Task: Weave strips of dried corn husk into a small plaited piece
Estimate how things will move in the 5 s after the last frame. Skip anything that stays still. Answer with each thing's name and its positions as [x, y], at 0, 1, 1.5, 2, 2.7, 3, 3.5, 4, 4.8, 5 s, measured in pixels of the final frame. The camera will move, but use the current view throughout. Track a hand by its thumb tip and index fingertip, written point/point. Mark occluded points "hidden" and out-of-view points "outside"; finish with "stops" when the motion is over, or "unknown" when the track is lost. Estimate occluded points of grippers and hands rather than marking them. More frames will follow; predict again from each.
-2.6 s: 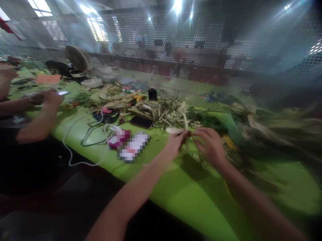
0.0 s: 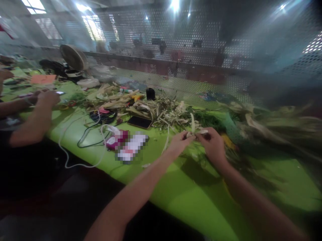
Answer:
corn husk plait with loose strips: [195, 135] [195, 136] [194, 137] [195, 136] [193, 138] [193, 139] [192, 140] [193, 141] [190, 137] [190, 137]
left hand: [196, 137]/[193, 139] [192, 142]/[192, 143] [198, 141]/[193, 145] [196, 141]/[192, 145] [195, 143]/[190, 145] [194, 143]/[190, 146] [195, 144]/[193, 146] [194, 148]/[192, 149] [197, 140]/[193, 142] [197, 141]/[194, 141]
right hand: [198, 134]/[200, 135] [195, 136]/[195, 135] [195, 134]/[199, 135] [202, 130]/[201, 130] [199, 137]/[198, 140] [198, 138]/[198, 141] [196, 140]/[195, 141] [196, 143]/[191, 142] [197, 137]/[193, 134] [196, 137]/[191, 135]

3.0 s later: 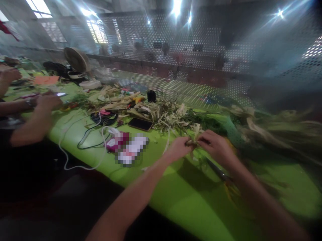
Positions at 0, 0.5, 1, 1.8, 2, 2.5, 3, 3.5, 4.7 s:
corn husk plait with loose strips: [194, 142] [193, 143] [194, 145] [191, 140] [191, 141] [187, 136] [183, 136] [184, 136] [188, 137]
left hand: [195, 146]/[191, 149] [196, 148]/[194, 149] [195, 151]/[193, 152] [198, 143]/[194, 145] [198, 144]/[195, 145] [189, 133]/[186, 134] [185, 130]/[182, 132] [185, 132]/[182, 133] [189, 134]/[187, 135]
right hand: [199, 141]/[199, 144] [197, 143]/[196, 144] [197, 146]/[192, 146] [198, 140]/[194, 137] [197, 141]/[192, 138] [193, 143]/[191, 141] [186, 149]/[186, 146] [186, 148]/[186, 148] [191, 142]/[196, 143]

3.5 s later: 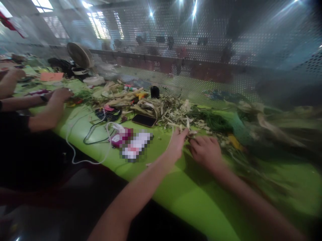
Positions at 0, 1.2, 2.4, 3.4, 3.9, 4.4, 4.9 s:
corn husk plait with loose strips: [188, 133] [193, 134] [199, 137] [200, 136] [198, 134] [196, 134] [201, 138]
left hand: [190, 129]/[186, 129] [194, 130]/[192, 131] [202, 140]/[201, 145] [198, 133]/[198, 140] [197, 131]/[198, 136] [197, 132]/[195, 136] [201, 143]/[202, 146]
right hand: [190, 145]/[190, 144] [196, 139]/[200, 140] [204, 134]/[205, 127] [203, 134]/[207, 140] [209, 129]/[210, 127] [201, 136]/[205, 141] [202, 135]/[202, 136]

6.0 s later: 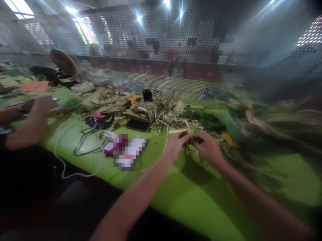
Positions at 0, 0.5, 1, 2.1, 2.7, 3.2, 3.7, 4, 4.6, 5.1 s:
left hand: [192, 135]/[191, 130] [189, 131]/[188, 135] [186, 130]/[186, 134] [193, 135]/[192, 141] [196, 141]/[197, 142] [202, 148]/[202, 149] [190, 133]/[191, 135] [191, 132]/[190, 134] [191, 134]/[188, 138] [188, 132]/[189, 133]
right hand: [191, 140]/[194, 143] [194, 140]/[193, 143] [194, 140]/[197, 145] [195, 135]/[197, 137] [198, 133]/[201, 124] [194, 138]/[196, 139] [198, 130]/[199, 126] [191, 138]/[194, 138] [193, 136]/[197, 137] [197, 134]/[199, 133]

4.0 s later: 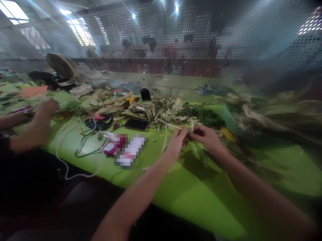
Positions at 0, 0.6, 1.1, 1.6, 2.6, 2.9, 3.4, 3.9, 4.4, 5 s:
left hand: [188, 129]/[188, 131] [189, 131]/[186, 135] [185, 129]/[187, 130] [186, 128]/[185, 132] [192, 137]/[193, 136] [191, 134]/[192, 135] [191, 136]/[191, 133] [190, 132]/[189, 137] [193, 135]/[193, 139] [189, 132]/[189, 133]
right hand: [189, 135]/[192, 135] [191, 132]/[195, 134] [194, 130]/[197, 130] [191, 134]/[193, 137] [194, 131]/[197, 134] [192, 133]/[194, 135] [193, 134]/[195, 129] [193, 133]/[194, 129] [192, 133]/[195, 133] [191, 133]/[194, 134]

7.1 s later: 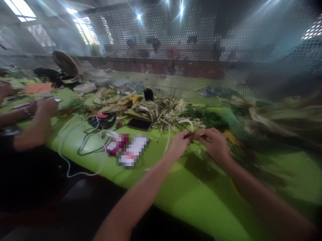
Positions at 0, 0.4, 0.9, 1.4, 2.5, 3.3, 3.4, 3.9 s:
left hand: [194, 136]/[197, 135] [198, 137]/[199, 136] [189, 134]/[190, 137] [196, 141]/[195, 145] [194, 135]/[195, 139] [193, 141]/[193, 136] stops
right hand: [197, 136]/[195, 135] [198, 134]/[200, 136] [195, 138]/[197, 140] [195, 135]/[197, 138] [203, 129]/[202, 131] [197, 138]/[197, 140] [198, 137]/[197, 140] [201, 138]/[199, 140]

